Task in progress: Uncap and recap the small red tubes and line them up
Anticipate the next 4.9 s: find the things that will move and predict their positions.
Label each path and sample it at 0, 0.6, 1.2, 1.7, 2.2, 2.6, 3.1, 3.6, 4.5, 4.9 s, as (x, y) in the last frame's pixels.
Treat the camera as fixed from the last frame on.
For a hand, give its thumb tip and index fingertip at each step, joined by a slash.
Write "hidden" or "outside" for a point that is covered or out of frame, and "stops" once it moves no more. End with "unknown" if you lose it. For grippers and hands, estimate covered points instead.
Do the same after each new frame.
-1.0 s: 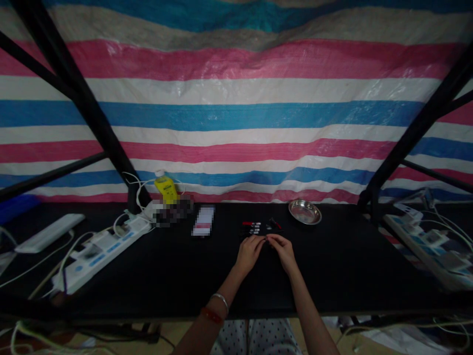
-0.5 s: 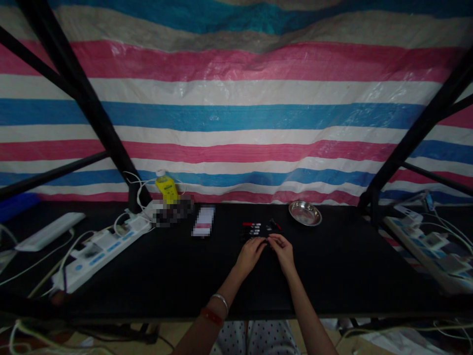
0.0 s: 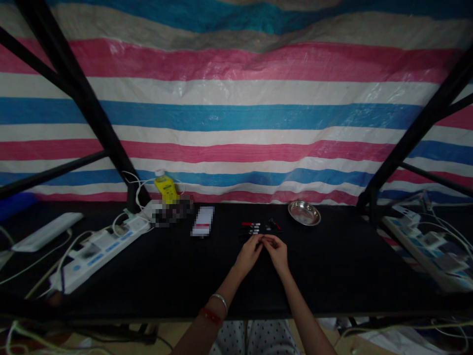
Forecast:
black tube with silver end: hidden hidden (252, 237) (255, 241) (259, 238) (259, 238) (256, 236) (257, 232) (261, 233) (265, 237)
left hand: (262, 244)/(265, 236) (264, 248)/(267, 236) (251, 239)/(249, 236) (255, 241)/(256, 240) (259, 240)/(260, 238) (259, 241)/(261, 237) (257, 238)/(258, 234) (259, 235)/(261, 230) (260, 236)/(261, 232) (264, 239)/(264, 240)
right hand: (263, 240)/(264, 236) (263, 243)/(264, 235) (269, 237)/(271, 231) (271, 237)/(274, 231) (268, 239)/(268, 233) (269, 239)/(267, 233) (267, 233)/(264, 229) (266, 229)/(266, 220) (277, 229)/(278, 227) (280, 228)/(280, 229)

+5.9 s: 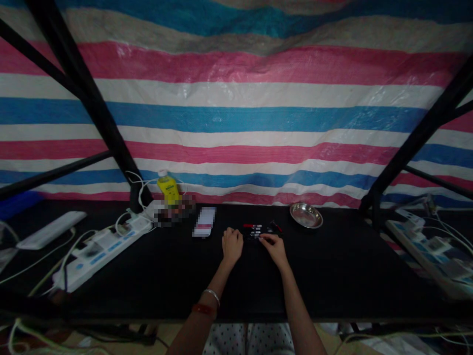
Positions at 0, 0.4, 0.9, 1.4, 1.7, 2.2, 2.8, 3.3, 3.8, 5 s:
left hand: (239, 233)/(241, 237) (240, 235)/(239, 237) (239, 236)/(238, 236) (237, 235)/(238, 235) (234, 232)/(236, 232) (253, 238)/(255, 232) (232, 231)/(230, 224) (172, 222)/(154, 220) (173, 222)/(156, 209) (176, 220)/(166, 206)
right hand: (260, 238)/(260, 235) (260, 240)/(259, 237) (259, 241)/(258, 240) (259, 242)/(258, 239) (278, 235)/(277, 229) (273, 236)/(270, 230) (278, 237)/(276, 229) stops

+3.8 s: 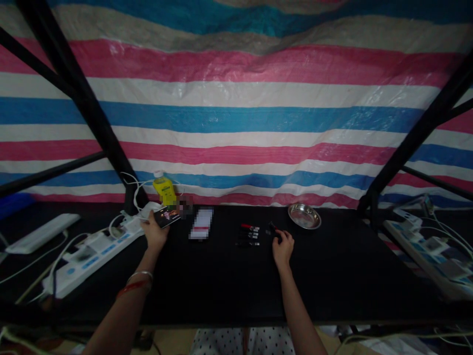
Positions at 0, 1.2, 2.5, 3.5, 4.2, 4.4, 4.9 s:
left hand: (169, 223)/(151, 211) (173, 222)/(162, 207) (168, 222)/(161, 205) (268, 240)/(272, 231) (268, 242)/(270, 242) (268, 241)/(271, 240) (267, 241)/(272, 237)
right hand: (278, 237)/(276, 230) (277, 238)/(276, 231) (280, 238)/(278, 231) (277, 237)/(275, 233) (279, 242)/(274, 238) (279, 242)/(278, 237) (270, 241)/(268, 239)

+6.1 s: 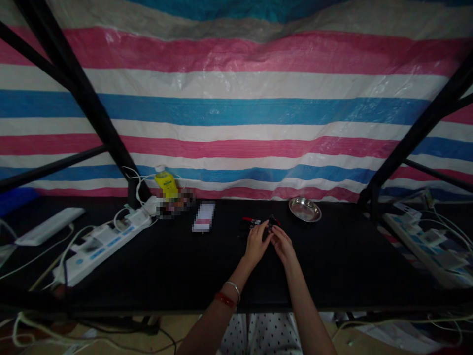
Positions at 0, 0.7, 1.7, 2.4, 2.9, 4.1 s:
left hand: (271, 234)/(270, 223) (238, 229)/(239, 226) (239, 230)/(239, 227) (236, 228)/(237, 228) (237, 232)/(238, 227) (237, 228)/(239, 224)
right hand: (272, 230)/(274, 227) (269, 229)/(271, 226) (262, 227)/(265, 224) (265, 231)/(266, 228) (265, 231)/(265, 228) (266, 226)/(266, 223)

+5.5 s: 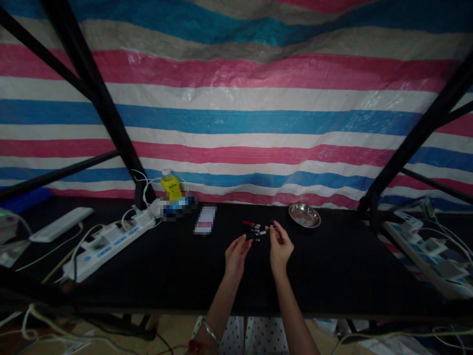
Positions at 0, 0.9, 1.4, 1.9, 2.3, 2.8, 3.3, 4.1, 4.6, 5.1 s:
left hand: (246, 237)/(245, 237) (245, 236)/(245, 234) (249, 237)/(250, 236) (247, 237)/(247, 235) (241, 232)/(241, 231) (236, 232)/(237, 232) (233, 231)/(234, 229) (233, 230)/(234, 229) (242, 236)/(242, 230) (257, 246)/(263, 237)
right hand: (271, 228)/(274, 221) (264, 228)/(262, 221) (261, 229)/(261, 222) (265, 227)/(267, 220) (264, 229)/(264, 226) (259, 234)/(259, 231) (266, 232)/(264, 229) (270, 232)/(266, 229) (271, 239)/(266, 235) (265, 240)/(264, 233)

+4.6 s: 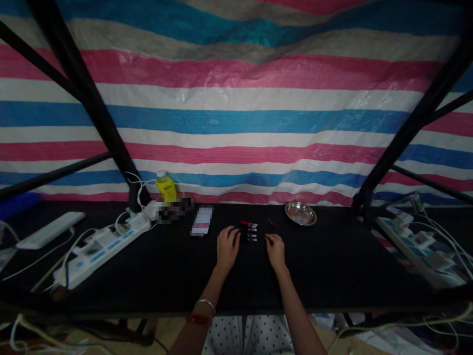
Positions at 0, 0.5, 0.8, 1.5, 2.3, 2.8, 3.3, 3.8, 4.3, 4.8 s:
left hand: (239, 235)/(239, 230) (254, 245)/(260, 236) (253, 246)/(260, 237) (252, 244)/(256, 239) (254, 244)/(258, 240) (239, 230)/(236, 224) (240, 234)/(241, 224) (244, 235)/(244, 229) (248, 237)/(248, 230) (248, 237)/(249, 231)
right hand: (268, 238)/(263, 234) (262, 239)/(261, 232) (258, 243)/(260, 233) (256, 242)/(254, 238) (259, 240)/(260, 236) (266, 227)/(268, 229) (263, 226)/(264, 226) (263, 225)/(264, 219) (262, 224)/(264, 217) (263, 224)/(263, 216)

